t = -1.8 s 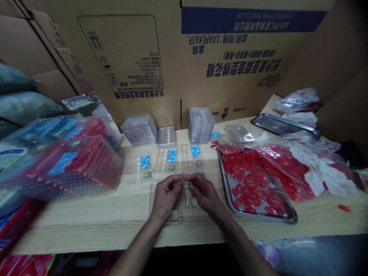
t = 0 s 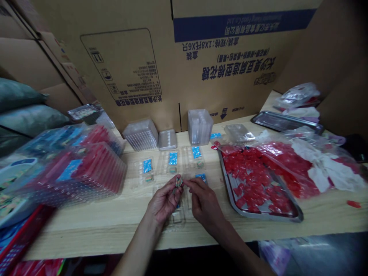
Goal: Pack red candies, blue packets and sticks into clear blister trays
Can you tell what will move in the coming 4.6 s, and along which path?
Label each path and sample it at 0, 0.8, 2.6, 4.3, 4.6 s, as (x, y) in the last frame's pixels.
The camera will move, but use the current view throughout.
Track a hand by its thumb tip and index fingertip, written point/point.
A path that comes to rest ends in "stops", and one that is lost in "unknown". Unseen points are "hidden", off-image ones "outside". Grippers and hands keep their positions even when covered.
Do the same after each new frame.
small green-filled clear packet: (179, 182) (210, 202) hidden hidden (200, 206)
small green-filled clear packet: hidden hidden hidden (35, 173) (158, 184)
left hand: (177, 187)/(178, 177) (207, 199)/(213, 198) (155, 218)/(157, 214) (34, 180)/(32, 172) (157, 179)/(154, 174)
right hand: (194, 196)/(180, 184) (226, 217)/(209, 205) (195, 216)/(188, 205) (151, 202)/(158, 208) (154, 190)/(154, 190)

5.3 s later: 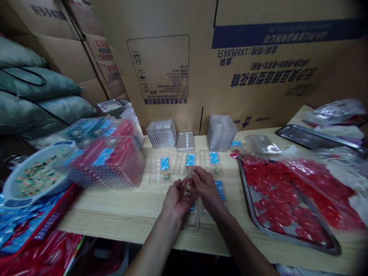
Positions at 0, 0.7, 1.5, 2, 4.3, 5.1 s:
small green-filled clear packet: (188, 186) (188, 180) (180, 186) (176, 193) (193, 215) (193, 215)
right hand: (190, 172)/(186, 170) (189, 184)/(187, 181) (195, 202)/(185, 181) (220, 204)/(206, 192) (218, 212)/(205, 204) (215, 233)/(200, 223)

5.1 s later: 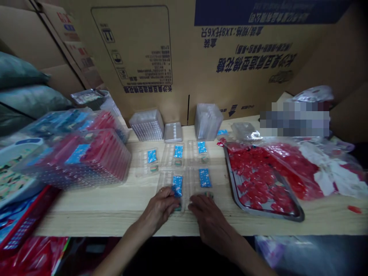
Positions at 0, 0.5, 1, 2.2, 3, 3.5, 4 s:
thin stack of clear blister trays: (173, 132) (173, 132) (173, 132) (173, 132) (173, 132) (171, 130) (167, 126)
left hand: (179, 203)/(181, 205) (169, 149)/(178, 147) (182, 148)/(177, 135) (174, 198)/(173, 180) (177, 197)/(174, 182) (176, 193)/(176, 182) (159, 171)/(163, 169)
right hand: (202, 217)/(187, 211) (173, 183)/(163, 160) (194, 118)/(185, 115) (254, 167)/(257, 165) (162, 141)/(169, 129) (163, 138)/(169, 128) (166, 130)/(165, 118)

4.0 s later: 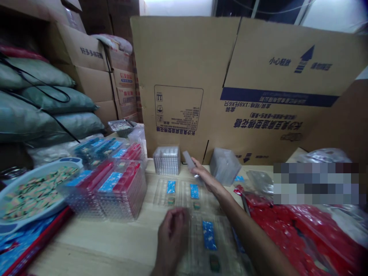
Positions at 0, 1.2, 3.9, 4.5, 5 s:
thin stack of clear blister trays: (191, 165) (231, 209) (218, 221) (237, 210) (203, 225)
left hand: (183, 214)/(185, 212) (190, 196)/(186, 199) unknown
right hand: (192, 170)/(190, 157) (232, 223)/(231, 196) (207, 258)/(215, 208) (234, 228)/(236, 200) (202, 247)/(201, 211)

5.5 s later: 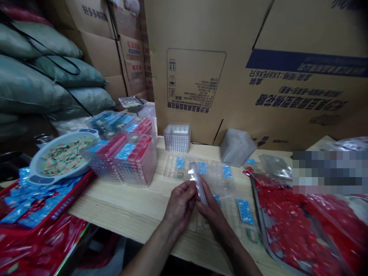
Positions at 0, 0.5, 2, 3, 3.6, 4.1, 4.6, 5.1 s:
small green-filled clear packet: (219, 227) (219, 227) hidden hidden (179, 213) (163, 202) stops
thin stack of clear blister trays: (198, 185) (204, 150) (212, 152) stops
single clear blister tray: hidden (176, 186) (161, 207) (177, 235) (155, 232) (202, 272) (219, 211) (225, 219)
clear blister tray with blue packet: (212, 212) (212, 212) (212, 212) (202, 206) (179, 199) (163, 191) stops
clear blister tray with blue packet: (240, 219) (240, 219) (240, 219) (234, 216) (206, 214) (198, 204) (197, 200) (197, 200)
left hand: (198, 186)/(198, 187) (166, 176)/(165, 177) (168, 211)/(169, 203) outside/(202, 258) (174, 270)/(177, 246) outside (218, 250)/(240, 247) (278, 210)/(277, 208)
right hand: (195, 203)/(196, 175) (200, 159)/(204, 147) (236, 245)/(221, 220) (209, 230)/(207, 208) (189, 235)/(186, 208) (203, 220)/(199, 200) (283, 222)/(279, 205) (288, 215)/(282, 209)

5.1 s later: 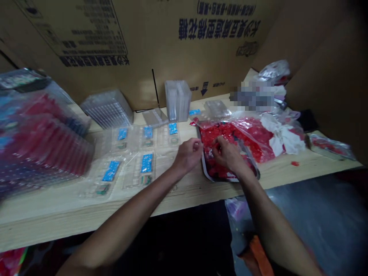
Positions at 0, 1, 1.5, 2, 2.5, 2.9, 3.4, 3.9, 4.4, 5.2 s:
small red wrapped candy: (215, 146) (192, 149) (179, 163) (149, 156) hidden hidden hidden hidden hidden (175, 159)
small red wrapped candy: hidden hidden hidden hidden hidden hidden (233, 147) (198, 152) (188, 157) (182, 169)
left hand: (205, 146)/(205, 145) (194, 148)/(192, 145) (177, 166)/(181, 162) (153, 158)/(152, 154) (171, 158)/(175, 162) (175, 161)/(179, 164) (194, 153)/(197, 151) (199, 153)/(197, 149) (188, 159)/(190, 152) (181, 172)/(188, 164)
right hand: (216, 147)/(213, 144) (192, 150)/(194, 149) (182, 166)/(181, 167) (180, 185)/(170, 180) (187, 197)/(170, 187) (215, 169)/(205, 161) (232, 149)/(229, 150) (199, 156)/(199, 155) (190, 160)/(190, 161) (186, 172)/(184, 171)

